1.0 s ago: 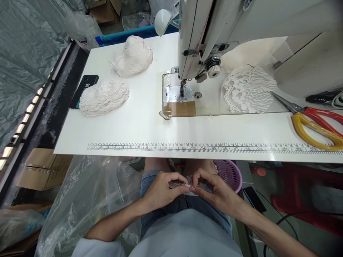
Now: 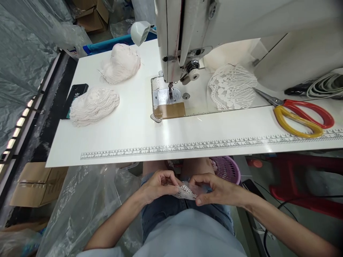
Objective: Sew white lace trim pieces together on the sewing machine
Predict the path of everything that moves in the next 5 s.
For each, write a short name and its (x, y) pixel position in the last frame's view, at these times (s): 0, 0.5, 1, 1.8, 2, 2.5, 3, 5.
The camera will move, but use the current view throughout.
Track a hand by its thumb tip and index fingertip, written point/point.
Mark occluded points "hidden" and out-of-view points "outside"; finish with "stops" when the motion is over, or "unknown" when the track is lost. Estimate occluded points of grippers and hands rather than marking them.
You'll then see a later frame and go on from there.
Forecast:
white lace piece with mesh lining: (186, 191) (185, 185) (175, 178) (175, 175) (174, 176) (179, 195) (184, 191) (161, 112)
left hand: (182, 192)/(177, 189) (185, 190)/(181, 184) (172, 167)/(171, 171) (172, 163)/(172, 166) (172, 168)/(169, 169) (177, 186)/(170, 183) (178, 181)/(173, 179) (165, 86)/(168, 92)
right hand: (195, 204)/(194, 196) (186, 184)/(196, 190) (175, 177)/(190, 181) (180, 181)/(191, 183) (182, 185)/(191, 186) (200, 220)/(197, 207) (201, 207)/(200, 206) (186, 103)/(174, 107)

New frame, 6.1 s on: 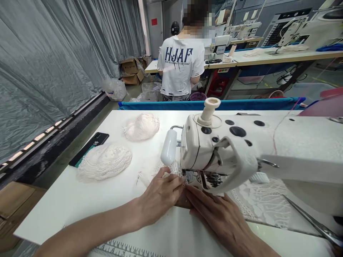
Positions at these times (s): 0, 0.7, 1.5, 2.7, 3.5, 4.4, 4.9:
white lace piece with mesh lining: (173, 171) (173, 171) hidden hidden outside hidden hidden
stack of white lace and mesh pieces: (263, 201) (263, 201) (263, 201) (263, 201) (263, 201) (263, 201) (235, 207)

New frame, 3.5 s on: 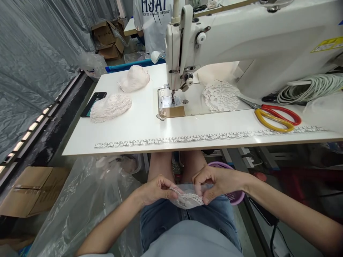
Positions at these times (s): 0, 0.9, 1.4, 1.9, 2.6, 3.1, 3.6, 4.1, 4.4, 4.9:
stack of white lace and mesh pieces: (221, 96) (221, 96) (208, 105) (202, 126) (180, 184) (178, 180) (149, 176) (149, 183) (153, 188) (156, 187)

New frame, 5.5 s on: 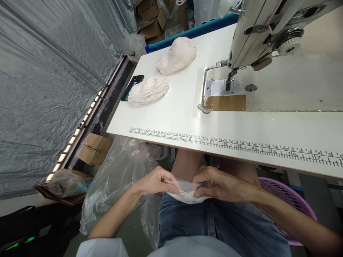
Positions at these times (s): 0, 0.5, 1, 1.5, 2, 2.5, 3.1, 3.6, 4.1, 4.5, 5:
stack of white lace and mesh pieces: (188, 192) (191, 197) (192, 195) (189, 193) (191, 196) (192, 194) (191, 193) (196, 194) (198, 193) (199, 194) (201, 196)
left hand: (181, 195)/(183, 191) (185, 199)/(187, 195) (182, 199)/(183, 195) (178, 191)/(177, 190) (185, 196)/(184, 194) (190, 195)/(190, 192) (190, 197)/(190, 193) (190, 202)/(191, 189) (195, 197)/(195, 193) (200, 197)/(199, 191) (198, 199)/(197, 197)
right hand: (193, 196)/(202, 199) (202, 206)/(202, 200) (206, 202)/(207, 202) (206, 200)/(208, 200) (202, 202)/(199, 200) (199, 195)/(203, 200) (200, 198)/(205, 202) (202, 198)/(208, 202) (202, 196)/(209, 201) (203, 196)/(212, 199) (207, 200)/(212, 203)

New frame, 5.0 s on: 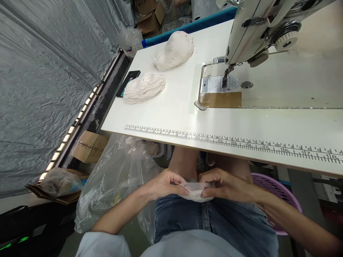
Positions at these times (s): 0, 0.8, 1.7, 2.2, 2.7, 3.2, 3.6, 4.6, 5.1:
stack of white lace and mesh pieces: (196, 192) (189, 190) (192, 193) (193, 196) (171, 185) (179, 177) (183, 179) (191, 189) (195, 193)
left hand: (193, 195)/(192, 193) (184, 194)/(183, 193) unknown
right hand: (202, 196)/(207, 198) (197, 197)/(199, 201) (196, 197)/(199, 200) (204, 202)/(202, 201) (185, 183)/(181, 170) (181, 171)/(175, 172) (188, 169)/(195, 180) (196, 186)/(199, 188) (199, 189)/(201, 191)

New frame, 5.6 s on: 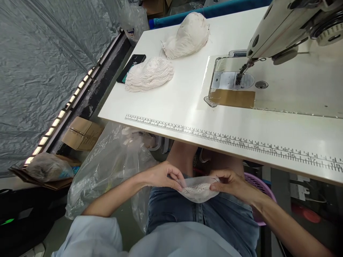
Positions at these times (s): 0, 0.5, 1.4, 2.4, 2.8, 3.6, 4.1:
stack of white lace and mesh pieces: (198, 189) (195, 189) (198, 190) (202, 186) (202, 188) (205, 187) (205, 186)
left hand: (185, 192)/(187, 188) (182, 189)/(185, 184) (190, 196)/(192, 188) (201, 194)/(196, 189) (203, 193)/(199, 191) (204, 190)/(197, 190) (205, 190)/(198, 189)

